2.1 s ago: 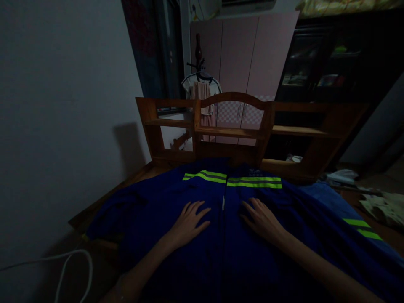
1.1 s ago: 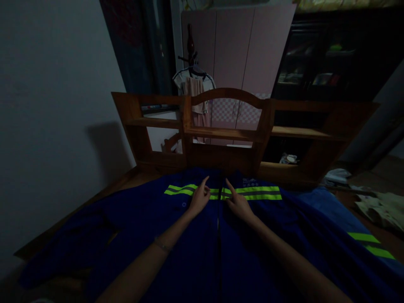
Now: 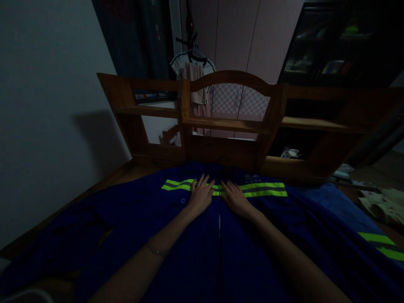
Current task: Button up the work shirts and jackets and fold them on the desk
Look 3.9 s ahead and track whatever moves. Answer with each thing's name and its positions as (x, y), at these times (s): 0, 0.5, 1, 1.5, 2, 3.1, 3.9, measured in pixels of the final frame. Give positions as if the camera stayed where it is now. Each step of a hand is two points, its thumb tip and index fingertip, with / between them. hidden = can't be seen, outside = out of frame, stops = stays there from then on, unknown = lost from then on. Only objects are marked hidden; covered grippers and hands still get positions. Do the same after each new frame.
blue work jacket with reflective stripes: (220, 240) (221, 242) (221, 244) (221, 243) (221, 243) (220, 238) (220, 230)
left hand: (214, 189)/(217, 181) (218, 193)/(219, 193) (216, 200)/(216, 198) (217, 200)/(216, 197) (216, 199)/(217, 197) (221, 195)/(223, 194) (222, 195)/(220, 196)
right hand: (224, 196)/(222, 182) (233, 199)/(227, 199) (232, 202)/(225, 200) (232, 201)/(225, 201) (229, 203)/(221, 197) (226, 196)/(226, 196) (227, 193)/(225, 197)

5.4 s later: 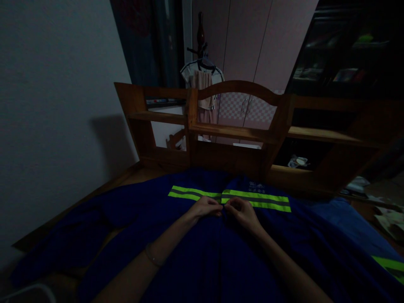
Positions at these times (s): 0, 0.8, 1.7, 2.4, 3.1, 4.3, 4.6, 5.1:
blue work jacket with reflective stripes: (221, 242) (222, 247) (220, 254) (220, 263) (225, 265) (222, 252) (223, 254) (224, 257)
left hand: (226, 207)/(222, 211) (226, 208)/(225, 207) (217, 204)/(219, 208) (214, 252)/(213, 247) (221, 248)/(224, 245) (225, 232)/(226, 229) (226, 233)/(225, 229) (228, 239)/(224, 235)
right hand: (227, 205)/(227, 207) (229, 202)/(229, 206) (230, 209)/(231, 213) (236, 273)/(225, 263) (241, 233)/(237, 227) (233, 231)/(229, 230) (232, 232)/(229, 232) (229, 240)/(229, 240)

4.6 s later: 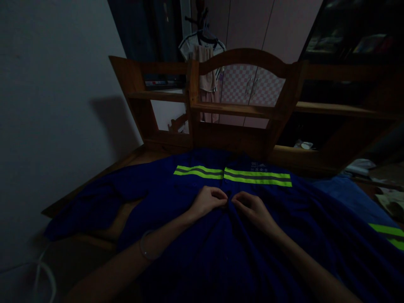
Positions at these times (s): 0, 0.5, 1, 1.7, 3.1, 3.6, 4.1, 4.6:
left hand: (229, 202)/(228, 200) (231, 207)/(228, 205) (226, 210)/(223, 207) (229, 211)/(223, 212) (231, 215)/(225, 207) (232, 213)/(229, 207) (230, 210)/(228, 205) (231, 208)/(230, 203)
right hand: (234, 201)/(232, 202) (232, 208)/(231, 208) (233, 212)/(230, 213) (234, 209)/(232, 210) (233, 206)/(233, 210) (235, 206)/(234, 210) (237, 209)/(235, 212) (233, 211)/(235, 211)

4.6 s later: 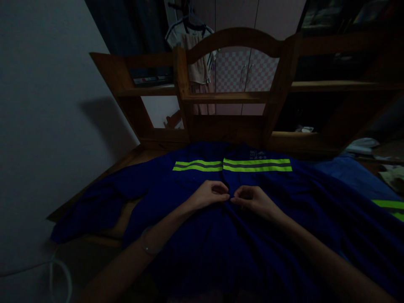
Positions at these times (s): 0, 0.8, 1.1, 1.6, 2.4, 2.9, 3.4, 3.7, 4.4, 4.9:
blue work jacket with reflective stripes: (229, 210) (229, 210) (230, 211) (230, 210) (230, 210) (231, 210) (230, 216) (225, 216) (232, 206) (231, 201)
left hand: (231, 198)/(230, 193) (229, 196)/(235, 195) (229, 195)/(233, 195) (228, 195)/(232, 195) (230, 199)/(232, 200) (230, 193)/(231, 192) (227, 190)/(223, 190) (180, 179)/(167, 167) (174, 138)/(172, 138) (182, 150)/(177, 147)
right hand: (233, 200)/(236, 200) (235, 196)/(235, 200) (235, 196)/(236, 200) (235, 195)/(236, 201) (235, 196)/(236, 200) (236, 196)/(236, 199) (239, 197)/(239, 195) (288, 187)/(298, 177) (322, 138)/(316, 135) (268, 183)/(259, 173)

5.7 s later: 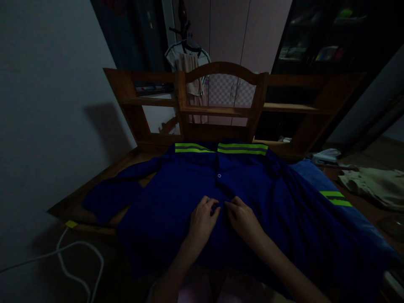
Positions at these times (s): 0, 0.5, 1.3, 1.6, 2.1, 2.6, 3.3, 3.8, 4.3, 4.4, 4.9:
right hand: (231, 209)/(223, 206) (236, 202)/(231, 195) (222, 201)/(222, 204) (221, 207)/(222, 204) (223, 205)/(223, 205) (224, 205)/(223, 206) (225, 208)/(223, 207) (226, 209)/(224, 208) (225, 210)/(222, 209) (225, 210)/(222, 209) (225, 205)/(224, 206)

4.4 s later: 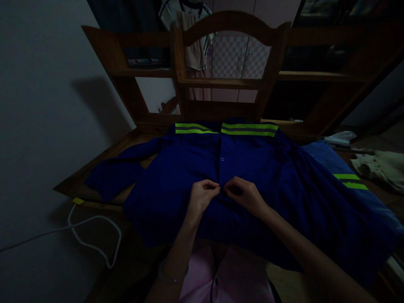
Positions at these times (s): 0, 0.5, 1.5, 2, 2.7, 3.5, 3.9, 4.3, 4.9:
left hand: (222, 188)/(219, 186) (224, 188)/(220, 182) (219, 188)/(223, 183) (214, 209)/(214, 196) (237, 239)/(234, 211) (240, 256)/(235, 220) (234, 243)/(225, 212) (213, 215)/(213, 214) (208, 171)/(209, 170)
right hand: (228, 190)/(225, 189) (228, 186)/(227, 187) (229, 183)/(229, 183) (242, 204)/(242, 193) (249, 225)/(250, 207) (247, 249)/(239, 226) (251, 227)/(245, 215) (261, 215)/(262, 196) (251, 166)/(245, 162)

